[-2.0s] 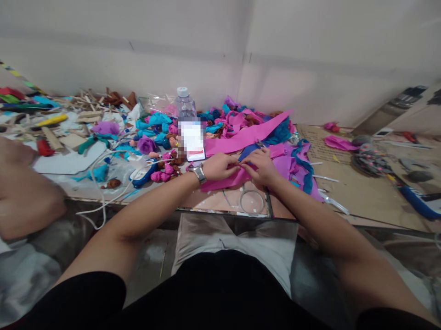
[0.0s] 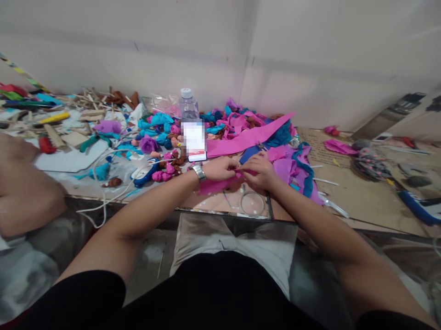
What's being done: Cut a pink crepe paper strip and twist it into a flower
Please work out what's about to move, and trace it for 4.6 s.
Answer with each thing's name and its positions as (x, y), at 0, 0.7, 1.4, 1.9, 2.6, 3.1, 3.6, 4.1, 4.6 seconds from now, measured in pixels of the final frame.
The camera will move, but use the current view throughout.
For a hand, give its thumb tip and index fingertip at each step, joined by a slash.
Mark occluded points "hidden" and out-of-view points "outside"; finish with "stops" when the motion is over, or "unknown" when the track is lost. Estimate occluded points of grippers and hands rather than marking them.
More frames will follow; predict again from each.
short pink crepe paper strip: (226, 183) (228, 182) (229, 179) (232, 179) (235, 178) stops
left hand: (234, 174)/(236, 177) (238, 169)/(236, 174) (240, 168)/(234, 173) (242, 167)/(239, 170) stops
right hand: (241, 171)/(237, 172) (240, 170)/(239, 170) (241, 168)/(240, 168) (242, 167)/(241, 167) (242, 165)/(242, 166) stops

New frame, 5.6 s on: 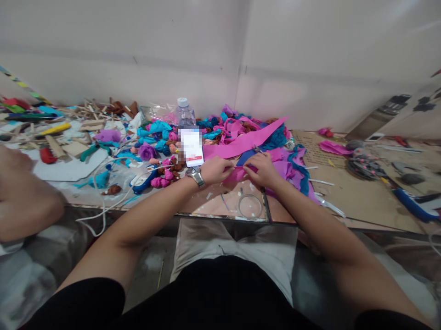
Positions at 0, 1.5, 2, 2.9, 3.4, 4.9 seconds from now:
short pink crepe paper strip: (234, 177) (232, 184) (230, 184) (227, 185) stops

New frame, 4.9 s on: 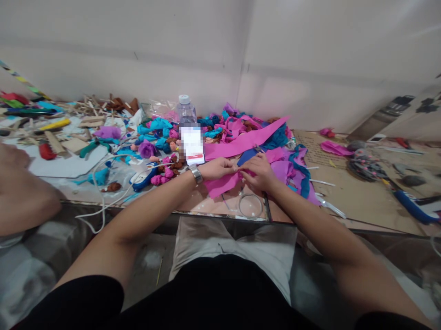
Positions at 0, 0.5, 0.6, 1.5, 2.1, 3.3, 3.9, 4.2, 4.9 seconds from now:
short pink crepe paper strip: (225, 184) (225, 184) (225, 184) (233, 180) (234, 181) (235, 179) (235, 174) stops
left hand: (241, 171)/(231, 178) (241, 171)/(232, 178) (241, 171)/(233, 178) (237, 169)/(234, 172) stops

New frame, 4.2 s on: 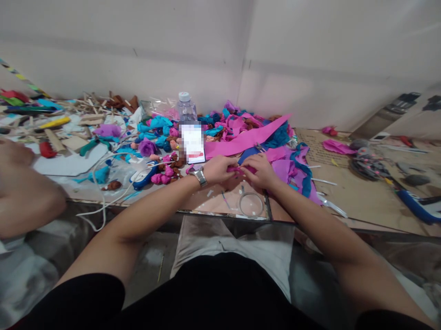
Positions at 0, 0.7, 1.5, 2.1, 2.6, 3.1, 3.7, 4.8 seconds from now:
right hand: (240, 168)/(241, 170) (241, 167)/(242, 169) (242, 167)/(239, 163) (242, 169)/(240, 168) (243, 170)/(241, 171) (244, 168)/(243, 169) (237, 169)/(228, 158) (238, 168)/(237, 167)

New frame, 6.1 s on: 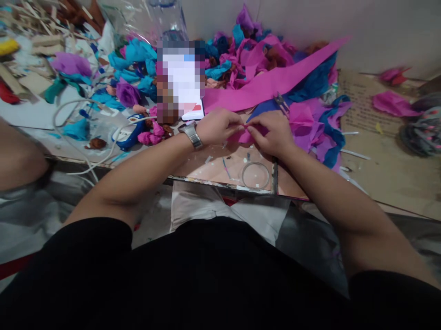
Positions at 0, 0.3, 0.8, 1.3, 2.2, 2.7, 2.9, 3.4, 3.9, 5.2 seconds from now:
short pink crepe paper strip: (243, 137) (242, 133) (242, 139) (235, 141) (234, 142) (233, 141) (233, 141) (239, 139) (244, 137) (247, 136)
left hand: (245, 127)/(239, 134) (241, 125)/(240, 131) (244, 133)/(239, 137) (239, 135)/(242, 140) (247, 136)/(247, 141) (248, 128)/(243, 139) (248, 129)/(240, 139) (247, 129)/(240, 138) (246, 130)/(242, 136) (247, 129)/(245, 131)

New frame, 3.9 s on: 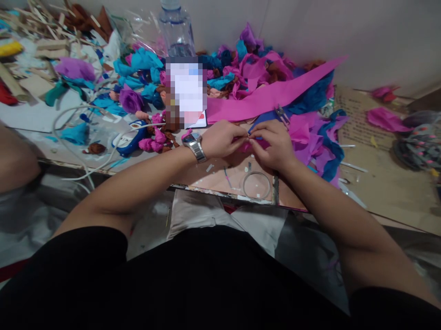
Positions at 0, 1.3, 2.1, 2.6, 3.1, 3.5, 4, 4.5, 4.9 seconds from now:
short pink crepe paper strip: (246, 147) (248, 145) (240, 148) (236, 148) (238, 148) (246, 145) stops

